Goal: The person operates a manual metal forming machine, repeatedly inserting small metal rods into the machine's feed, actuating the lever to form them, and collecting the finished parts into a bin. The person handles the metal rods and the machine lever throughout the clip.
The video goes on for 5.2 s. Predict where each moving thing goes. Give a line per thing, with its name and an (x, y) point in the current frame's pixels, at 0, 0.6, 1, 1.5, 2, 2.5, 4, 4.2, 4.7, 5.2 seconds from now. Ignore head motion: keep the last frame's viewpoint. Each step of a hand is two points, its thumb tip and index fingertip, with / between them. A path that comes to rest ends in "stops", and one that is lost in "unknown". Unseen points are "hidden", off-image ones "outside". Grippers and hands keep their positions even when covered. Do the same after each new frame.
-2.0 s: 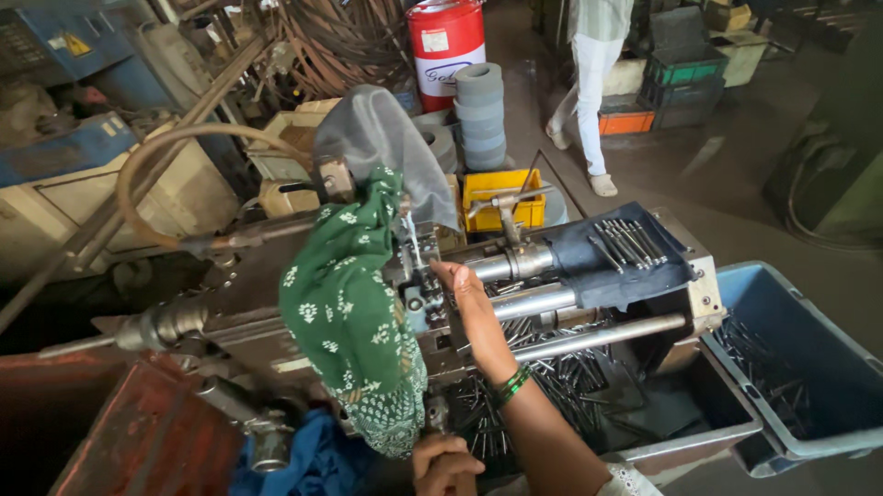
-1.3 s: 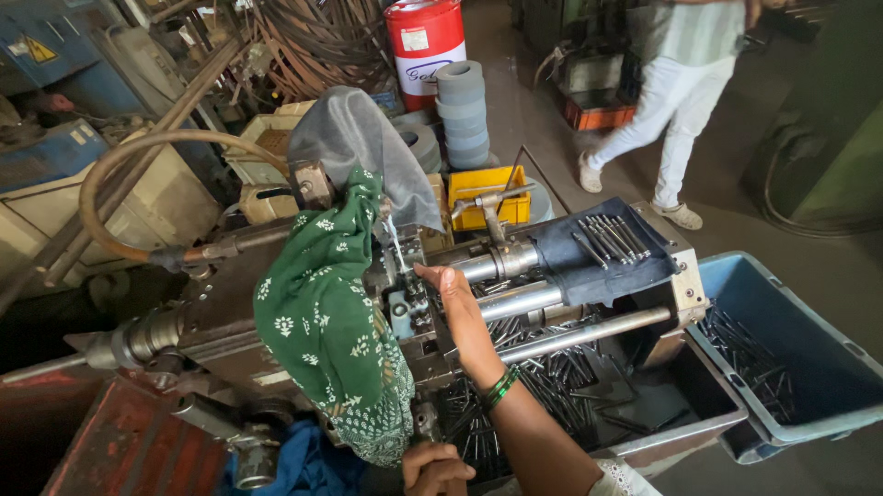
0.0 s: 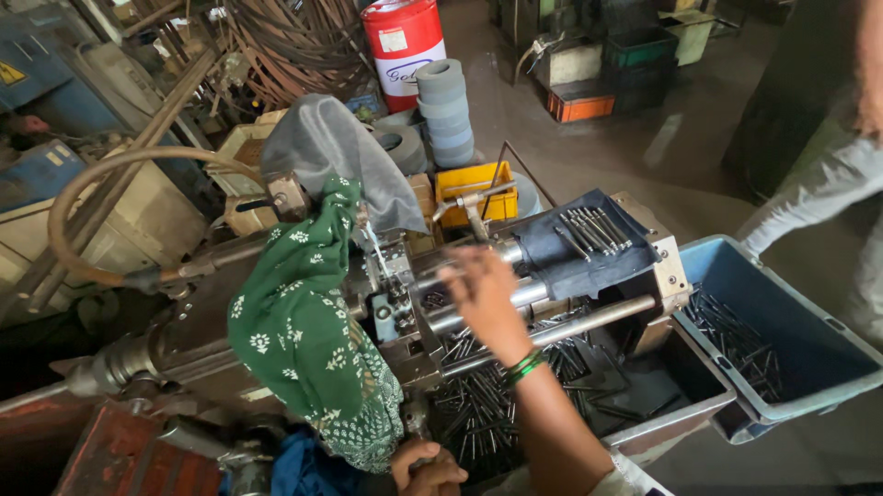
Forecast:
small steel rod: hidden (559, 237) (542, 231) (462, 268) (452, 263) (452, 260) (445, 261) stops
right hand: (443, 274)/(447, 253) (553, 256)/(550, 246) (537, 250)/(542, 227) (462, 264)/(455, 251) (454, 261)/(443, 261) (452, 263)/(441, 259) (448, 265)/(436, 262) stops

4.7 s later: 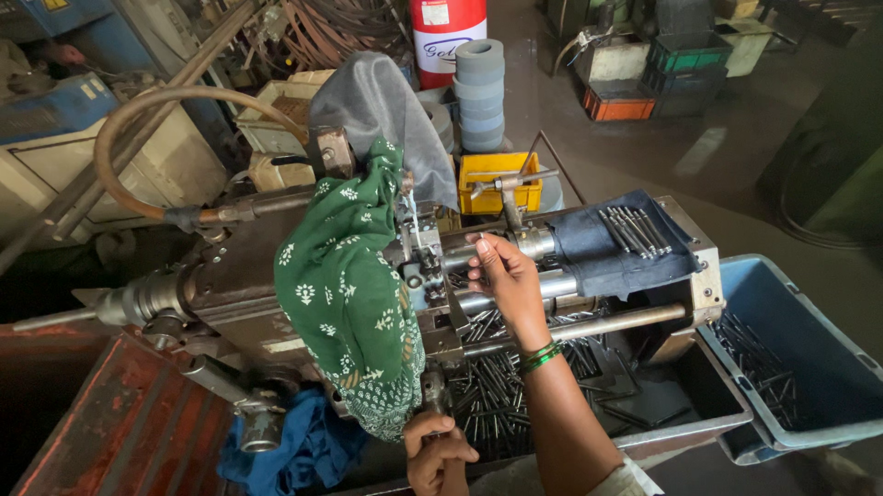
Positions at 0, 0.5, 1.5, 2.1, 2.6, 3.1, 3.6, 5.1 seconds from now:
machine lever handle: (446, 441) (446, 441) (431, 426) (431, 426) (431, 426) (431, 426) (442, 445) (446, 460)
small steel rod: (481, 240) (480, 240) (480, 243) (478, 242) (480, 241) (486, 240) (468, 249) (440, 259)
left hand: (459, 441)/(467, 458) (457, 435)/(466, 458) (415, 452)/(399, 436) (487, 481)/(458, 495) (419, 436)/(396, 440) (401, 446)/(388, 447) (472, 471)/(464, 444) (460, 454)/(466, 451)
right hand: (482, 246)/(469, 241) (481, 247)/(469, 241) (481, 246)/(471, 240) (480, 248)/(469, 242) (481, 249)/(470, 240) (485, 249)/(476, 239) (465, 256)/(460, 248) (436, 259)/(443, 262)

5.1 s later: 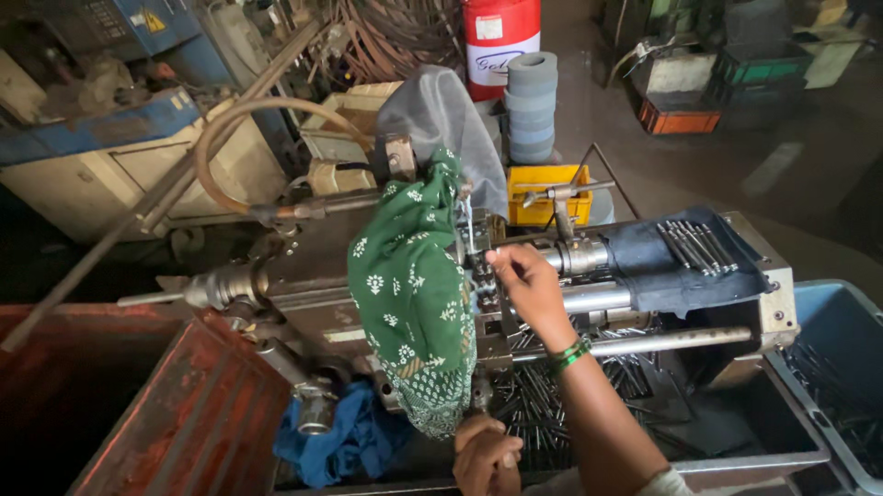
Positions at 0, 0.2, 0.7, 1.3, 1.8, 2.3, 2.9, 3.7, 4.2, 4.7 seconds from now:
right hand: (491, 257)/(496, 261) (479, 248)/(490, 259) (480, 248)/(488, 257) (527, 244)/(514, 243) (494, 255)/(485, 248) (504, 256)/(474, 247) (513, 264)/(482, 258) stops

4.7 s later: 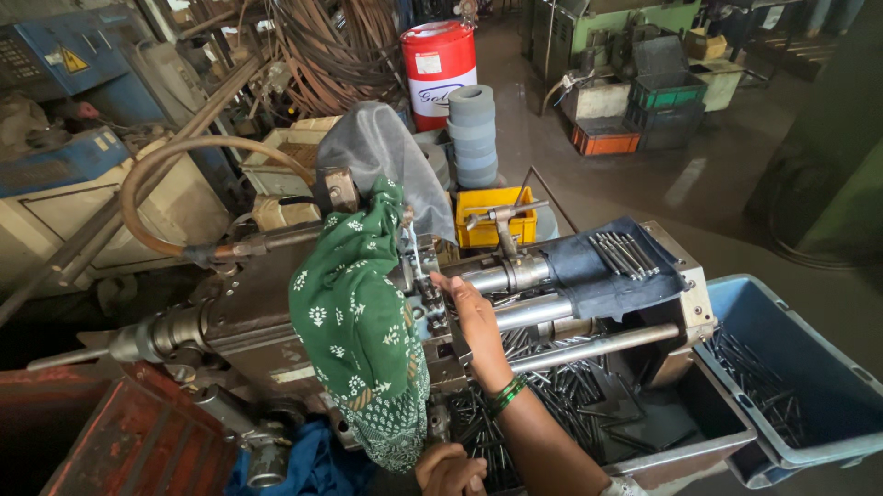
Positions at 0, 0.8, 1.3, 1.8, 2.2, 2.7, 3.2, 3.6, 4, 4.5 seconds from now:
machine lever handle: (455, 467) (455, 465) (449, 461) (449, 460) (447, 465) (447, 461) (450, 453) (453, 440) (449, 458) (450, 460)
small steel rod: hidden hidden hidden hidden hidden hidden hidden (542, 266) (498, 283) (502, 278)
left hand: (474, 469)/(478, 459) (478, 471)/(475, 464) (478, 477)/(463, 457) (476, 469)/(459, 455) (469, 465)/(464, 456) (466, 460)/(467, 459) (470, 452)/(469, 451) (478, 450)/(477, 444) (470, 458)/(473, 458) (468, 458)/(470, 455)
right hand: (459, 283)/(432, 281) (459, 281)/(430, 280) (459, 279)/(430, 278) (456, 281)/(430, 278) (468, 279)/(462, 262) (592, 253)/(602, 243) (598, 259)/(605, 243) (543, 266)/(541, 261) (494, 289)/(487, 274) (502, 286)/(491, 275)

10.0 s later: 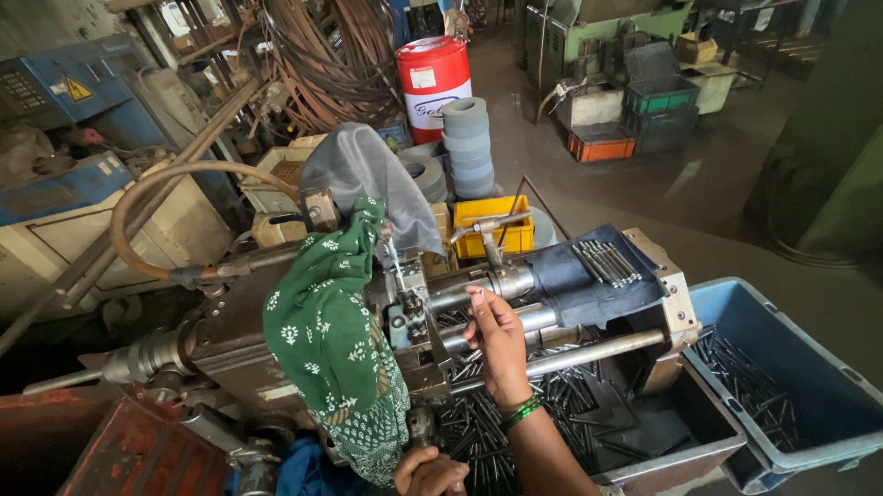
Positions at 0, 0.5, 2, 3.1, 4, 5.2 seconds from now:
small steel rod: (479, 292) (479, 292) (421, 285) (414, 290) hidden hidden
left hand: (455, 465)/(458, 468) (463, 470)/(465, 472) (460, 475)/(469, 481) (464, 481)/(468, 480) (468, 480)/(470, 475) (463, 472)/(467, 476)
right hand: (478, 299)/(467, 289) (479, 299)/(467, 289) (431, 274)/(439, 281) (430, 283)/(421, 283) (443, 295)/(417, 287) (441, 295)/(415, 289)

